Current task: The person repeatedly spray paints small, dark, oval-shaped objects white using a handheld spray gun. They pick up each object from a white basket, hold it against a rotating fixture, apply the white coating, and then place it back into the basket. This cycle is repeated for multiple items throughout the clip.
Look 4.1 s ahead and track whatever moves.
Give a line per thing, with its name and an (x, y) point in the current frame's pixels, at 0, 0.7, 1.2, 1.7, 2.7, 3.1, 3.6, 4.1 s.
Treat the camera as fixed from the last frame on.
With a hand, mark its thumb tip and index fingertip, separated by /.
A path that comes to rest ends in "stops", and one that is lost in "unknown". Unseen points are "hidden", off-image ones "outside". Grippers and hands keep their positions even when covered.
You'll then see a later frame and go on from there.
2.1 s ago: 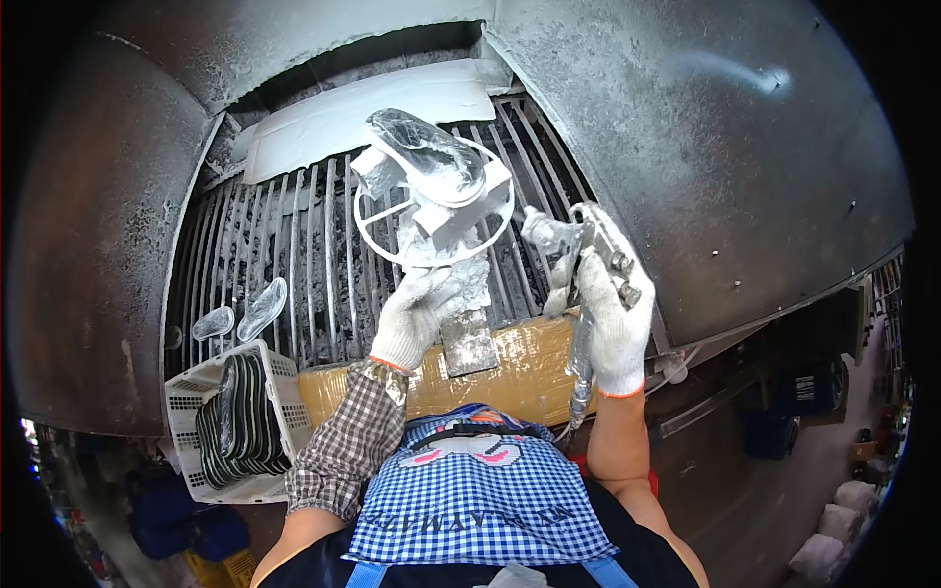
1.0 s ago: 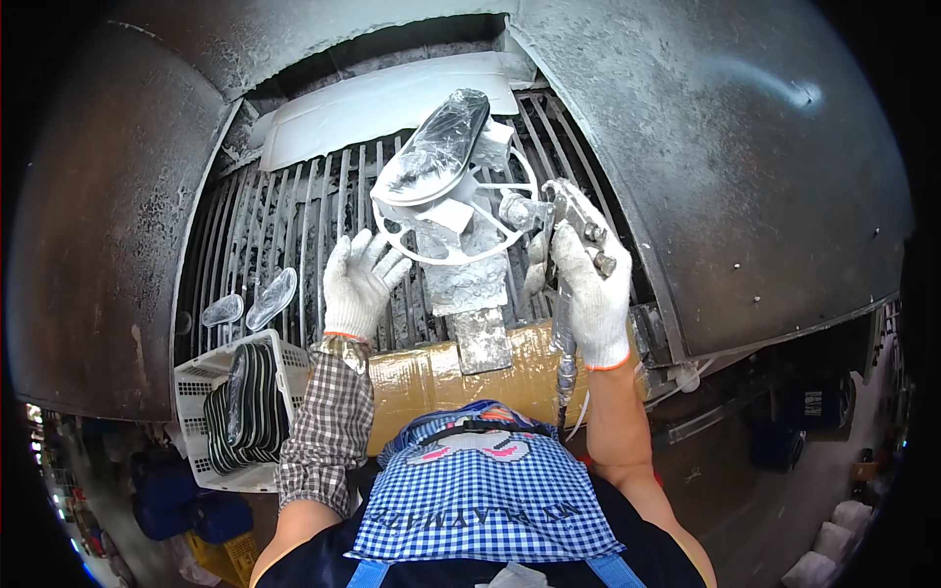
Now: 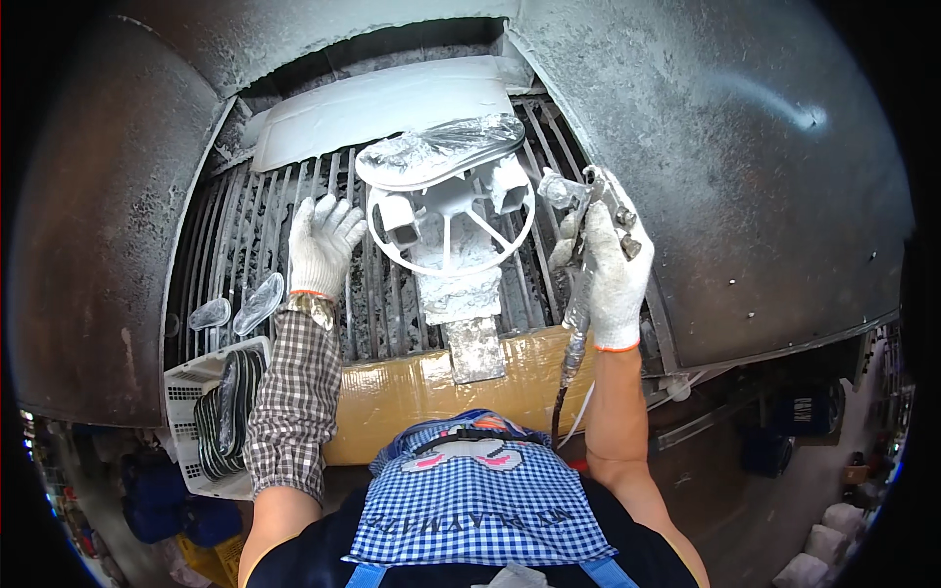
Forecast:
metal spray gun: (591, 210) (545, 240) (608, 246) (617, 268) (555, 247) (596, 231) (519, 233) (571, 292)
plastic-wrapped shoe sole: (440, 151) (444, 150) (451, 152) (459, 155) (449, 157) stops
left hand: (304, 200)/(336, 197) (422, 262)/(457, 258) (398, 261)/(430, 257) (358, 259)/(395, 251) (363, 264)/(401, 258) (334, 250)/(369, 241) (323, 229)/(356, 222) (344, 245)/(353, 240)
right hand: (594, 204)/(591, 175) (540, 256)/(548, 213) (606, 251)/(614, 210) (613, 278)/(620, 232) (549, 252)/(546, 209) (589, 239)/(603, 200) (504, 256)/(514, 203) (562, 310)/(568, 264)

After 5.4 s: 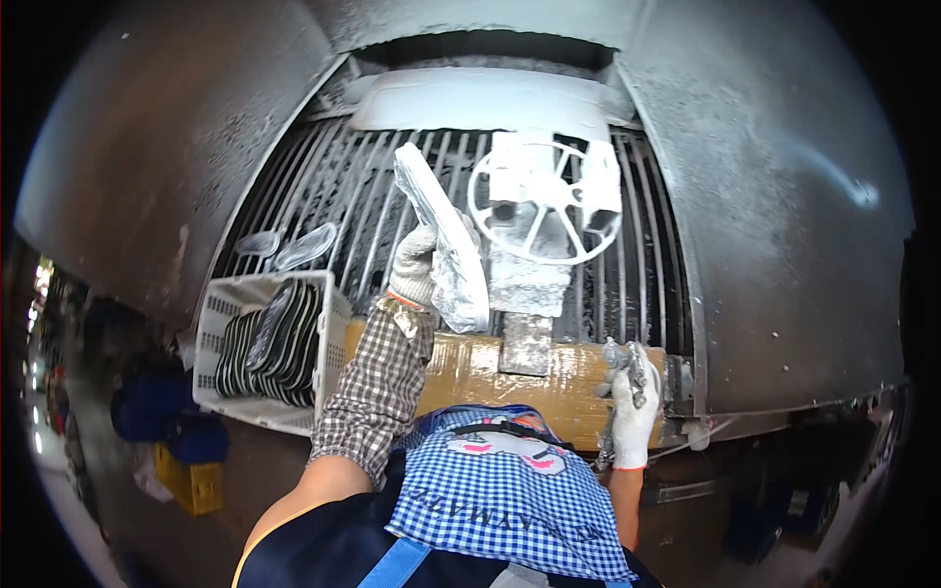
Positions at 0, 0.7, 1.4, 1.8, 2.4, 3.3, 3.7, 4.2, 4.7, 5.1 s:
metal spray gun: (628, 367) (618, 364) (612, 366) (610, 367) (607, 365) (596, 358) (583, 351) (578, 357) (590, 373) (579, 378)
plastic-wrapped shoe sole: (445, 238) (401, 261) (379, 261) (383, 251) (419, 288) (372, 243) stops
plastic-wrapped shoe sole: (271, 325) (271, 325) (271, 325) (271, 325) (271, 325) (271, 325) (271, 325) (271, 325) (257, 327) (447, 331)
left hand: (433, 229)/(450, 221) (394, 267)/(414, 256) (366, 255)/(382, 245) (368, 259)/(383, 240) (419, 286)/(421, 280) (418, 273)/(423, 278) (317, 311)/(298, 295) (258, 351)/(233, 355) (221, 349)/(221, 338) (391, 352)/(414, 338)
right hand: (618, 376)/(633, 347) (609, 373)/(621, 344) (603, 372)/(616, 346) (600, 373)/(614, 347) (597, 370)/(608, 347) (586, 360)/(599, 337) (573, 353)/(586, 328) (570, 365)/(579, 338) (582, 380)/(594, 350) (566, 389)/(583, 352)

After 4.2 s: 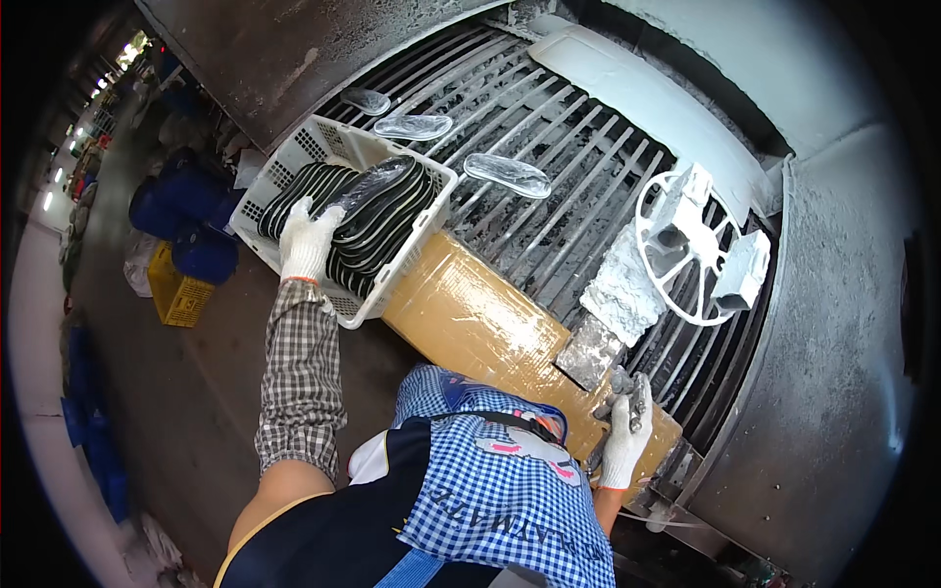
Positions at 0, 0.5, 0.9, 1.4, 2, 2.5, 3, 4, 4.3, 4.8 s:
metal spray gun: (629, 397) (633, 418) (625, 419) (620, 416) (611, 413) (655, 421) (650, 438) (644, 439) (654, 444) (722, 390)
plastic-wrapped shoe sole: (363, 188) (355, 187) (549, 306) (630, 369) (639, 371) (635, 364) (737, 231) (723, 211) stops
left hand: (337, 209)/(304, 199) (299, 187)/(305, 176) (489, 295)/(513, 292) (591, 350)/(604, 354) (605, 354)/(618, 358) (609, 342)/(622, 329) (699, 170)/(708, 157) (693, 160)/(692, 149) (644, 159)/(632, 142) (640, 279)/(654, 266)
right hand: (621, 400)/(639, 381) (625, 421)/(646, 400) (613, 422)/(640, 397) (606, 423)/(650, 390) (590, 421)/(642, 381) (645, 420)/(688, 404) (640, 436)/(663, 426) (638, 436)/(657, 424) (647, 442)/(666, 429) (717, 397)/(737, 363)

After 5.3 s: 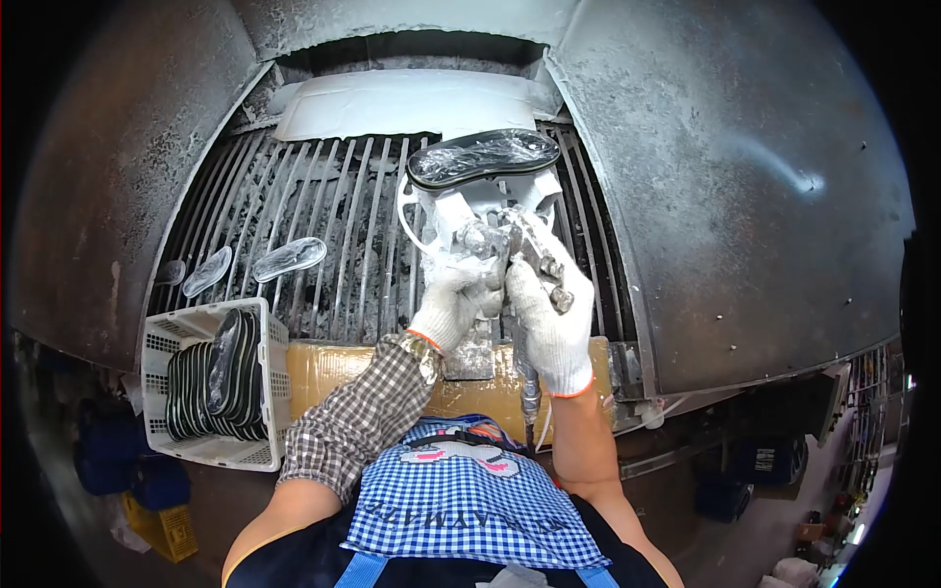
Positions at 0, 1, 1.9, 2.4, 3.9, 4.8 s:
metal spray gun: (510, 250) (551, 243) (591, 241) (630, 247) (610, 279) (579, 248)
left hand: (479, 280)/(488, 257) (472, 275)/(479, 257) (460, 273)/(472, 265) (430, 269)/(447, 255) (440, 273)/(453, 255) (379, 234)/(394, 230)
right hand: (511, 270)/(516, 224) (551, 254)/(560, 216) (586, 248)/(595, 217) (626, 249)/(635, 222) (611, 285)/(615, 249) (581, 250)/(581, 218)

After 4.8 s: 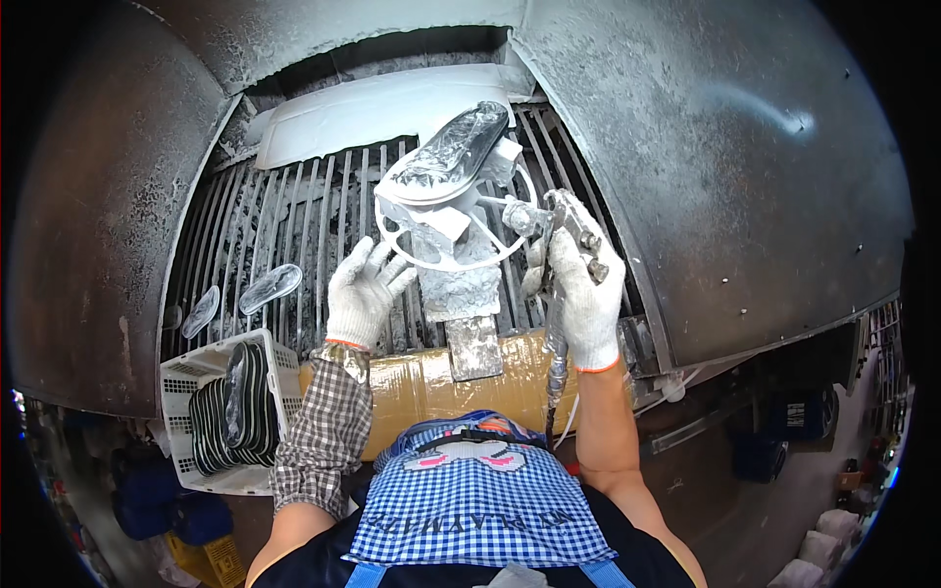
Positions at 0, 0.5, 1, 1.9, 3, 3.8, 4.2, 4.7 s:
metal spray gun: (556, 232) (568, 215) (621, 216) (584, 226) (618, 271) (539, 256) (561, 223) (541, 238)
left hand: (359, 250)/(375, 242) (325, 223)/(353, 218) (330, 223)/(361, 221) (406, 256)/(437, 249) (408, 258)/(441, 251) (340, 239)/(365, 231) (334, 225)/(360, 222) (385, 259)/(419, 250)
right hand: (556, 235)/(554, 200) (571, 216)/(568, 185) (619, 216)/(627, 185) (583, 230)/(588, 195) (618, 282)/(619, 241) (539, 269)/(534, 227) (558, 225)/(559, 193) (527, 253)/(542, 208)

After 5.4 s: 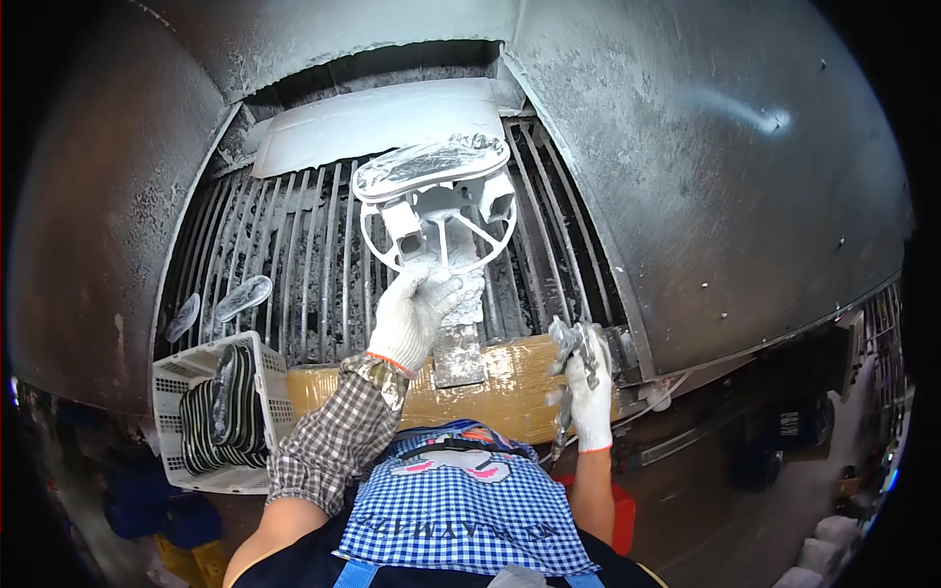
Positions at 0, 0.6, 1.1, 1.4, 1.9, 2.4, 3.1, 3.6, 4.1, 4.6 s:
metal spray gun: (576, 350) (576, 378) (570, 390) (555, 394) (529, 393) (511, 397) (520, 354) (533, 359) (540, 358) (491, 372)
plastic-wrapped shoe sole: (431, 166) (427, 165) (431, 164) (332, 210) (345, 327) (294, 299) stops
plastic-wrapped shoe sole: (225, 394) (225, 394) (225, 394) (225, 394) (225, 394) (225, 394) (225, 394) (219, 390) (231, 384) (461, 332)
left hand: (417, 266)/(430, 258) (441, 251)/(447, 246) (442, 155)/(435, 152) (335, 203)/(345, 196) (346, 324)/(352, 316) (331, 309)/(341, 311) (234, 426)/(194, 445) (213, 413)/(188, 418) (206, 417)/(209, 408) (415, 351)/(432, 347)
right hand: (573, 357)/(581, 328) (562, 391)/(577, 364) (558, 403)/(566, 378) (542, 403)/(547, 383) (518, 406)/(522, 391) (500, 413)/(505, 400) (513, 368)/(513, 350) (523, 372)/(521, 349) (531, 373)/(541, 335) (488, 398)/(489, 341)

